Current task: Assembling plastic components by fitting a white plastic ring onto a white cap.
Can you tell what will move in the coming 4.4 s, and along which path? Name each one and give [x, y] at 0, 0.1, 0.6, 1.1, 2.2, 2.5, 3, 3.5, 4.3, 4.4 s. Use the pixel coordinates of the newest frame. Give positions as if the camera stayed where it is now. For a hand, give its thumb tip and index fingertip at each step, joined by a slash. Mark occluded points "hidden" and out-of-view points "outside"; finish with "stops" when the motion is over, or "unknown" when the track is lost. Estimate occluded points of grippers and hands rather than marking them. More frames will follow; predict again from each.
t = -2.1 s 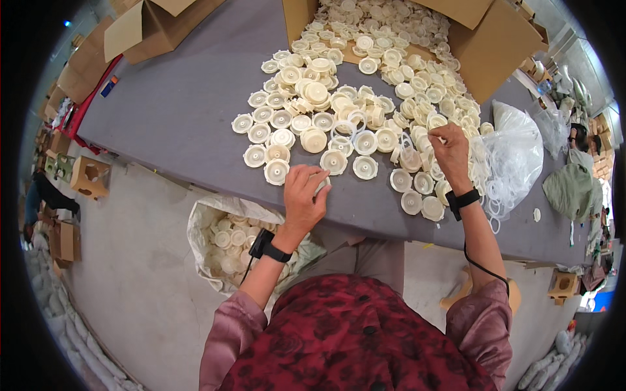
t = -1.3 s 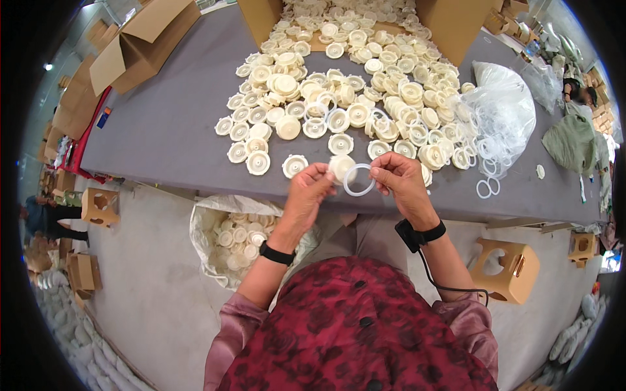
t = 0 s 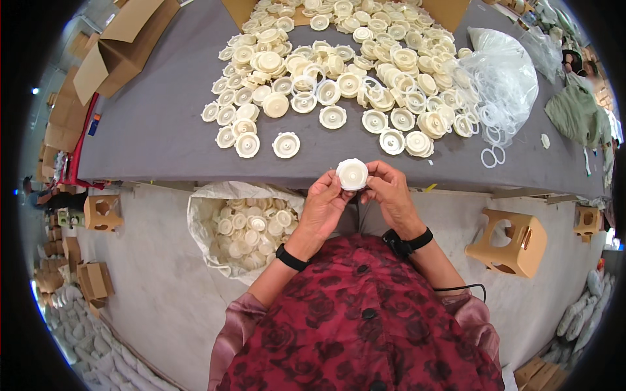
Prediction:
white plastic cap: [352, 174] [352, 174] [351, 170] [348, 184] [355, 198] [350, 212] [354, 194] [350, 212] [353, 209] [345, 217]
translucent white plastic ring: [352, 175] [352, 175] [352, 171] [349, 185] [355, 198] [350, 211] [354, 194] [350, 212] [353, 209] [345, 217]
left hand: [334, 175]/[342, 174] [338, 179]/[344, 175] [346, 182]/[342, 168] [329, 186]/[335, 171] [341, 200]/[346, 190] [347, 208]/[351, 197] [344, 203]/[346, 190] [343, 207]/[347, 206] [343, 213]/[345, 208] [339, 218]/[340, 214]
right hand: [366, 178]/[359, 171] [366, 178]/[358, 172] [358, 182]/[357, 160] [366, 185]/[361, 176] [373, 191]/[368, 180] [364, 203]/[355, 193] [372, 193]/[365, 187] [364, 204]/[356, 195] [366, 200]/[364, 200] [355, 206]/[356, 206]

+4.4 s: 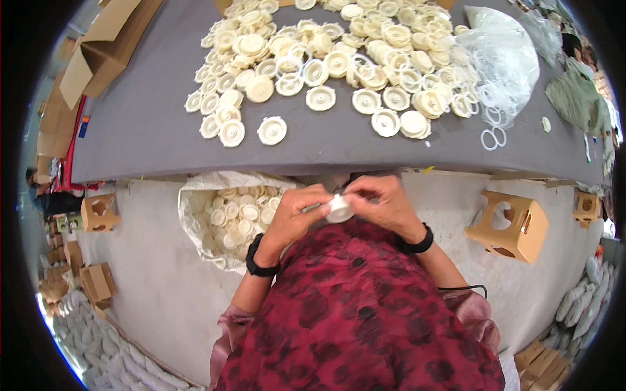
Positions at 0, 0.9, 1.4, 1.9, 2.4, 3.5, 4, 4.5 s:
white plastic cap: [367, 101] [367, 101] [364, 99] [358, 117] [347, 127] [350, 152] [354, 165] [352, 167]
translucent white plastic ring: [362, 66] [365, 66] [395, 74] [372, 104] [348, 126] [362, 157] [356, 166] [353, 169]
left hand: [331, 210]/[333, 205] [359, 164]/[362, 155] [353, 116]/[357, 112] [349, 122]/[352, 123] [339, 136]/[343, 130] [335, 154]/[342, 156] [345, 169]/[345, 170] [337, 169]/[342, 169]
right hand: [349, 197]/[349, 196] [366, 83]/[368, 81] [400, 85]/[396, 87] [384, 116]/[383, 107] [365, 157]/[358, 143] [380, 142]/[376, 145] [369, 150]/[368, 153] [367, 155]/[366, 155]

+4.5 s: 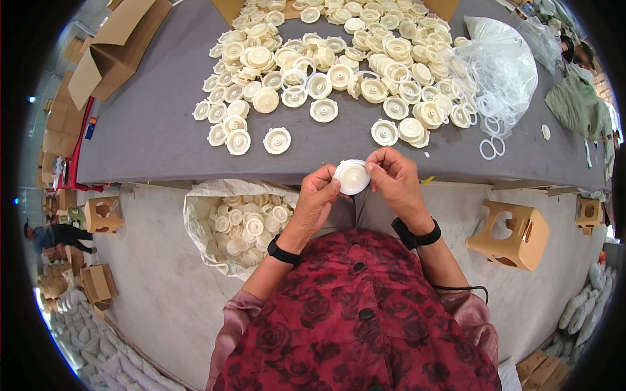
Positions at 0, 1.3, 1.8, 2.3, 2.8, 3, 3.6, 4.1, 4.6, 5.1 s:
white plastic cap: [352, 176] [349, 178] [348, 187] [348, 177] [352, 174] [351, 173] [349, 181] [348, 200] [352, 193] [346, 203]
translucent white plastic ring: [353, 178] [351, 181] [349, 189] [347, 179] [352, 175] [351, 174] [349, 181] [348, 200] [352, 193] [346, 203]
left hand: [338, 178]/[343, 178] [331, 174]/[343, 177] [341, 187]/[346, 188] [330, 175]/[341, 176] [349, 188]/[342, 167] [349, 186]/[340, 161] [336, 185]/[338, 164] [343, 198]/[350, 179] [338, 193]/[343, 183] [346, 197]/[346, 197]
right hand: [368, 165]/[367, 166] [364, 169]/[360, 170] [362, 171]/[362, 171] [360, 186]/[354, 179] [363, 183]/[358, 171] [358, 186]/[357, 166] [366, 183]/[361, 172] [361, 197]/[356, 188] [369, 187]/[362, 177] [359, 200]/[353, 186]

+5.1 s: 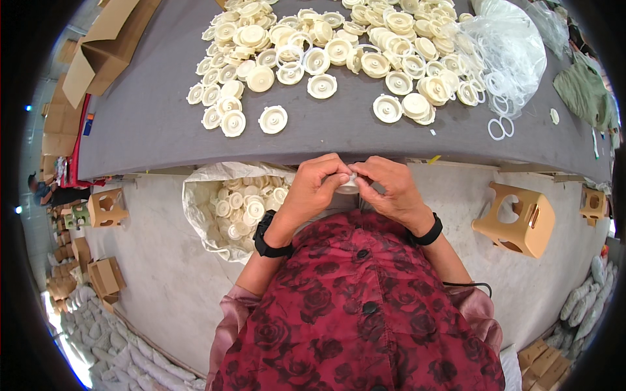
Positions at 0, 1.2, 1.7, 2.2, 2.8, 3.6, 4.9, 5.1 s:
white plastic cap: [347, 184] [361, 173] [348, 191] [350, 177] [280, 216] hidden hidden hidden
translucent white plastic ring: [347, 184] [361, 173] [348, 191] [350, 177] [280, 216] hidden hidden hidden
white plastic cap: [355, 60] [355, 60] [355, 60] [355, 60] [355, 60] [355, 60] [353, 99] [347, 140]
translucent white plastic ring: [368, 54] [368, 54] [368, 54] [368, 54] [368, 54] [370, 50] [369, 93] [363, 138]
left hand: [347, 177]/[348, 178] [347, 176]/[348, 160] [346, 180]/[350, 178] [334, 180]/[338, 172] [274, 216]/[274, 207] outside [264, 224]/[257, 203] [327, 142]/[334, 131]
right hand: [361, 181]/[354, 166] [375, 168]/[369, 154] [358, 183]/[354, 171] [368, 172]/[363, 164] [341, 188]/[337, 165] [380, 54]/[374, 43] [359, 85]/[348, 76] [361, 124]/[347, 117]

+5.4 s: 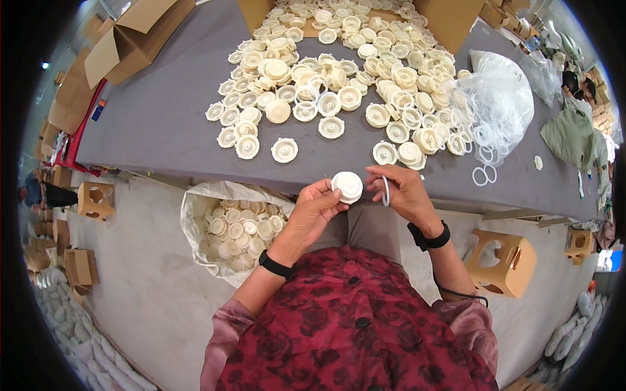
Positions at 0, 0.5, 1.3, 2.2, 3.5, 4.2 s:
white plastic cap: [346, 187] [347, 192] [346, 218] [350, 223] [352, 211] [348, 231]
translucent white plastic ring: [385, 191] [361, 198] [349, 221] [351, 226] [353, 212] [349, 231]
left hand: [340, 191]/[345, 185] [342, 200]/[345, 195] [337, 221]/[338, 217] [338, 222]/[342, 221] [341, 218]/[345, 207] [339, 227]/[341, 219]
right hand: [378, 181]/[367, 169] [364, 189]/[360, 186] [355, 209]/[353, 204] [360, 228]/[351, 217] [360, 224]/[364, 197] [361, 231]/[360, 223]

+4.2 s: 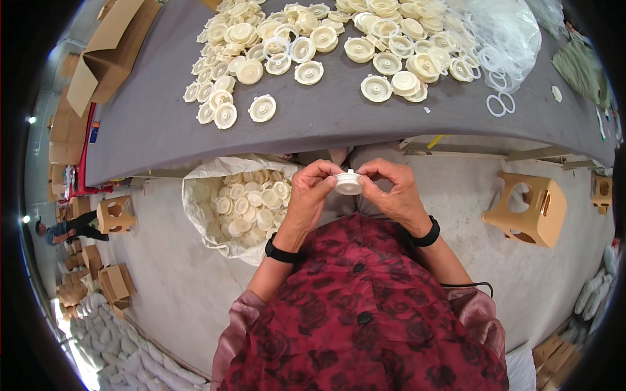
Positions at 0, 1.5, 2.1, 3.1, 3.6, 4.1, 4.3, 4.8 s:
white plastic cap: [348, 183] [352, 183] [348, 194] [347, 198] [358, 182] [347, 187] [335, 197] hidden
translucent white plastic ring: [348, 183] [352, 182] [348, 194] [347, 197] [358, 182] [347, 187] [335, 197] hidden
left hand: [336, 180]/[337, 171] [341, 185]/[343, 171] [346, 191]/[351, 184] [341, 194]/[344, 191] [342, 186]/[345, 178] [337, 187]/[337, 184] [331, 192]/[332, 188] [277, 173]/[273, 158]
right hand: [362, 181]/[360, 172] [371, 177]/[364, 168] [361, 188]/[356, 176] [363, 192]/[356, 180] [374, 175]/[370, 167] [363, 179]/[358, 170] [348, 192]/[346, 181] [381, 60]/[384, 48]

